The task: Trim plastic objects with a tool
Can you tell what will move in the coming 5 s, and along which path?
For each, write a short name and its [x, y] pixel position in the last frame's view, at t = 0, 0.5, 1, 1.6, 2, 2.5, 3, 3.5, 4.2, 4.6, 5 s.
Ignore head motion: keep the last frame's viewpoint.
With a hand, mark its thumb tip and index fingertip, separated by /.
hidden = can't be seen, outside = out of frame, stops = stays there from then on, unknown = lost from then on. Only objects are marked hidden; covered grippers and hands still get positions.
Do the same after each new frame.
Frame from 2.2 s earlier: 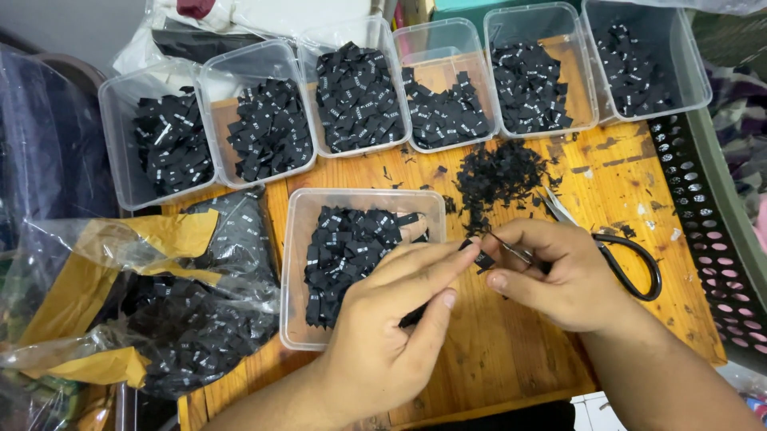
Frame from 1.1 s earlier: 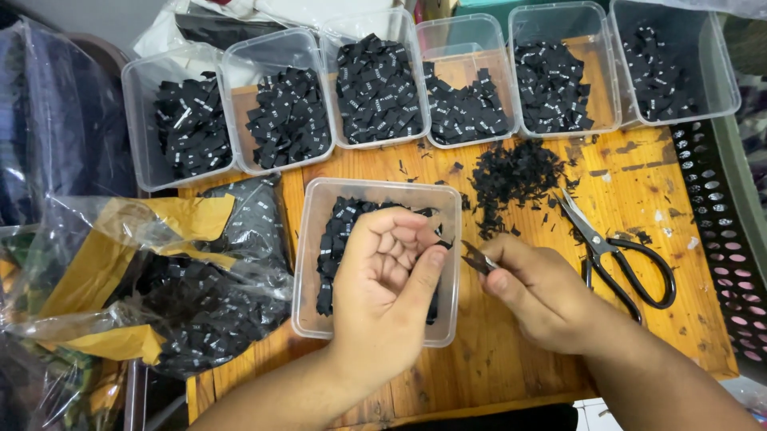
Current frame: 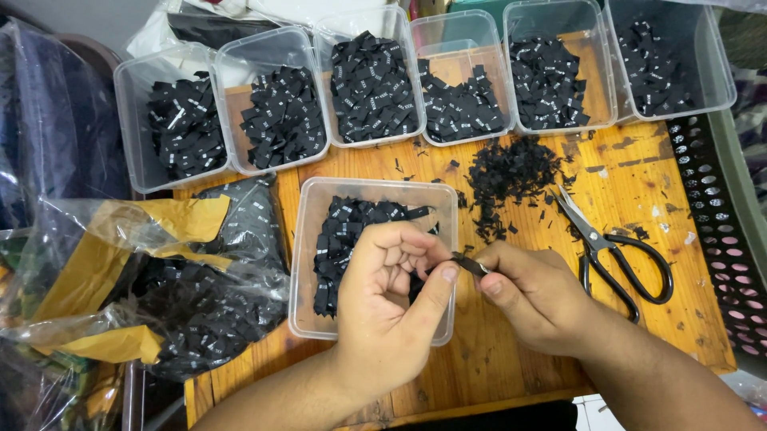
small metal thread snips: [472, 265] [491, 243] [472, 255] [472, 257] [479, 257] [476, 264] [481, 260] [523, 261] [552, 144] [525, 124] [531, 174]
square clear plastic tub of black labels: [374, 260] [374, 260] [374, 260] [374, 260] [374, 260] [374, 260] [374, 260] [374, 260] [374, 260] [382, 258] [385, 246]
small black size label: [453, 259] [459, 246] [455, 246] [458, 247] [457, 252] [461, 257] [464, 258] [478, 271] hidden hidden hidden
left hand: [452, 268]/[431, 246] [452, 253]/[433, 230] [450, 254]/[429, 232] [451, 259]/[430, 235] [451, 260]/[427, 237] [458, 265]/[434, 244] [458, 266]/[435, 244] [469, 283]/[464, 245] [373, 252]/[385, 256] [377, 252]/[389, 260] [370, 279]/[387, 295]
right hand: [487, 282]/[479, 287] [501, 252]/[494, 270] [490, 271]/[482, 285] [486, 275]/[478, 282] [496, 273]/[485, 286] [491, 280]/[483, 284] [495, 276]/[484, 278] [484, 278]/[481, 265] [519, 146]/[518, 151] [495, 132]/[510, 91] [497, 176]/[506, 138]

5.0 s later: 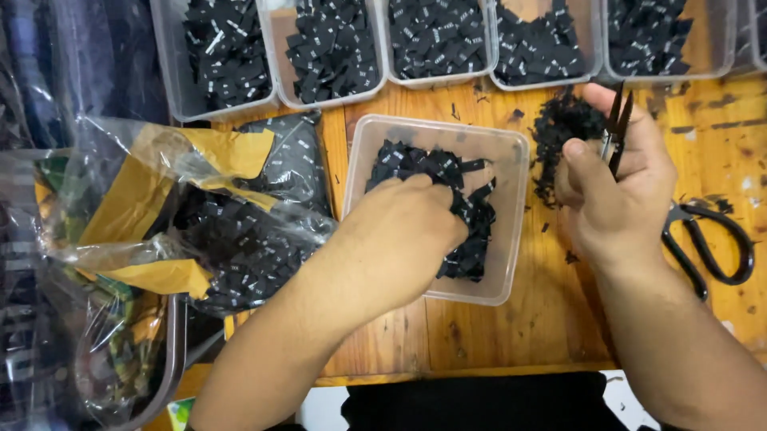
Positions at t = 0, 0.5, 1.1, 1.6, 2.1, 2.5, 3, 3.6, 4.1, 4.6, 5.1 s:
small metal thread snips: [614, 138] [609, 155] [631, 149] [572, 159] [548, 181] [560, 166] [605, 193] [602, 222] [586, 229] [597, 210] [589, 208]
small black XXL size label: hidden hidden hidden hidden hidden hidden [516, 235] [531, 227] [526, 237] [531, 227] [513, 219]
left hand: [412, 242]/[428, 260] [416, 247]/[435, 263] [391, 183]/[402, 184] [351, 199]/[370, 210] [373, 182]/[369, 203] [402, 186]/[419, 194] [512, 243]/[520, 218] [515, 246]/[521, 178] [521, 245]/[538, 186] [524, 248]/[538, 189] [503, 235]/[521, 178]
right hand: [572, 139]/[588, 94] [567, 156]/[574, 111] [593, 157]/[583, 128] [563, 154]/[584, 150] [524, 184]/[538, 171] [544, 176]/[566, 149] [580, 206]/[581, 193] [620, 239]/[569, 194] [536, 234]/[538, 239] [546, 214]/[543, 219] [536, 212]/[531, 214]

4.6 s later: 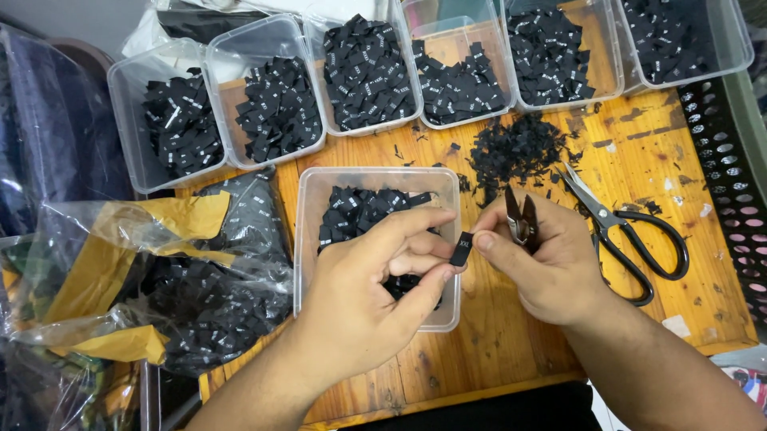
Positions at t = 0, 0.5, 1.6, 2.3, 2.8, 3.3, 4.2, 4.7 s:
small metal thread snips: [523, 225] [517, 224] [516, 236] [526, 242] [518, 248] [521, 248] [499, 242] [473, 236]
square clear plastic tub of black labels: [378, 248] [378, 248] [378, 248] [378, 248] [378, 251] [378, 258] [360, 247] [360, 247]
small black size label: hidden hidden hidden hidden hidden hidden [405, 229] [420, 233]
left hand: [450, 271]/[451, 216] [431, 261]/[438, 208] [229, 153]/[229, 134] [294, 258]/[324, 254] [304, 279]/[327, 292] [295, 278]/[320, 294] [405, 245]/[410, 215] [411, 252]/[424, 202]
right hand: [479, 234]/[480, 238] [472, 234]/[469, 235] [479, 233]/[476, 200] [482, 229]/[485, 205] [476, 238]/[480, 216] [479, 237]/[480, 216] [460, 236]/[456, 215] [436, 250]/[433, 222]

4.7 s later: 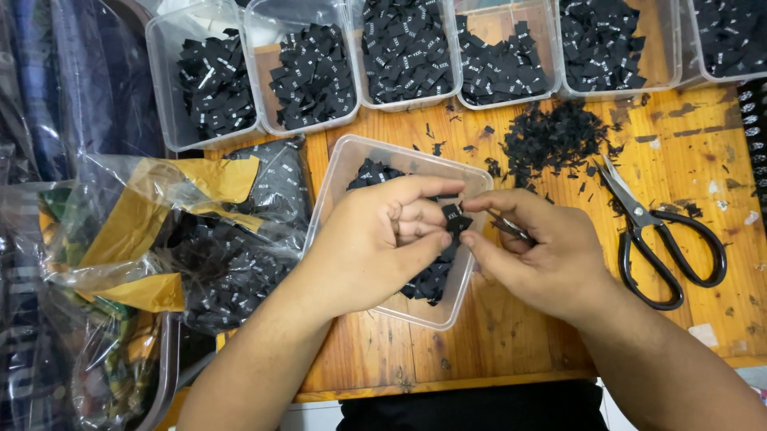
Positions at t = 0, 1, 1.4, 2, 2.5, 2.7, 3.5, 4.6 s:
small metal thread snips: [511, 227] [511, 235] [513, 226] [544, 241] [562, 237] [564, 242] [533, 268] [528, 273]
small black size label: [455, 219] [452, 220] [462, 232] [481, 253] [492, 244] [501, 244] [508, 247] [514, 256]
left hand: [447, 238]/[465, 187] [451, 243]/[464, 193] [433, 225]/[448, 175] [468, 256]/[486, 187] [499, 267]/[505, 216] [494, 258]/[500, 236] [503, 251]/[509, 245] [508, 261]/[511, 256]
right hand: [469, 239]/[468, 209] [471, 237]/[468, 229] [477, 232]/[472, 204] [496, 243]/[498, 248] [511, 234]/[511, 237] [515, 238]/[517, 236] [539, 282]/[515, 277] [527, 283]/[515, 285]

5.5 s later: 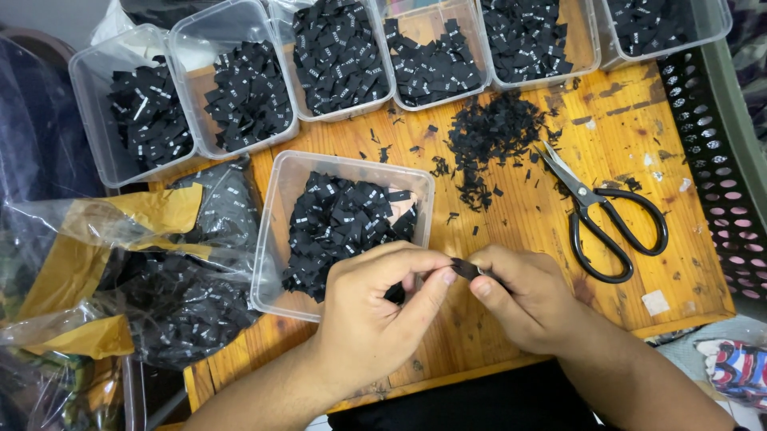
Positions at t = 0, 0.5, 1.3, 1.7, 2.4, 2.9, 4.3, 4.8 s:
small metal thread snips: [478, 273] [479, 270] [508, 257] [494, 275] [483, 277] [477, 275] [483, 279] [496, 252]
small black size label: [455, 265] [458, 263] [449, 260] [438, 260] [447, 266] [450, 270] [456, 275] [448, 264]
left hand: [448, 269]/[454, 264] [450, 268]/[458, 256] [442, 266]/[452, 259] [440, 266]/[454, 249] [444, 268]/[447, 268] [447, 274]/[447, 275] [453, 276]/[455, 281] [444, 271]/[451, 251]
right hand: [476, 283]/[469, 285] [479, 280]/[465, 281] [507, 271]/[495, 242] [482, 287]/[464, 251] [477, 291]/[457, 263] [474, 290]/[458, 268] [477, 289]/[456, 276] [503, 265]/[472, 249]

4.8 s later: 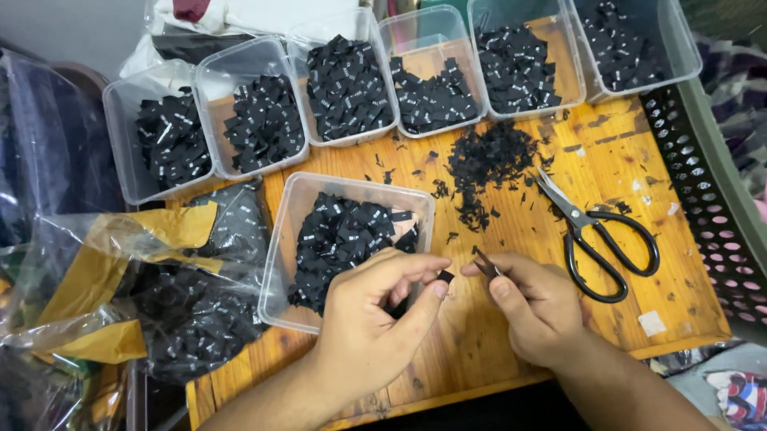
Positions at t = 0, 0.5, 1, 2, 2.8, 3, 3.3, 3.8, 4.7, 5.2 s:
small metal thread snips: [491, 269] [511, 261] [527, 252] [513, 255] [532, 259] [529, 253] [521, 255] [526, 259] [526, 252] [524, 249]
square clear plastic tub of black labels: [348, 259] [346, 240] [364, 236] [364, 236] [367, 227] [357, 219] [372, 221] stops
small black size label: [446, 277] [407, 273] [285, 204] hidden hidden hidden hidden hidden hidden hidden
left hand: [442, 283]/[449, 265] [390, 266]/[407, 270] [289, 223]/[289, 215] [239, 152]/[232, 117] [304, 261]/[307, 279] [300, 224]/[304, 227] [287, 259]/[312, 260] [318, 248]/[336, 257] [343, 230]/[346, 244] [354, 215]/[342, 207]
right hand: [498, 281]/[470, 266] [507, 271]/[491, 246] [532, 268]/[504, 249] [513, 268]/[499, 251] [524, 269]/[512, 248] [523, 264]/[506, 247] [515, 267]/[501, 246] [522, 267]/[510, 248] [522, 260]/[510, 244] [521, 258]/[508, 242]

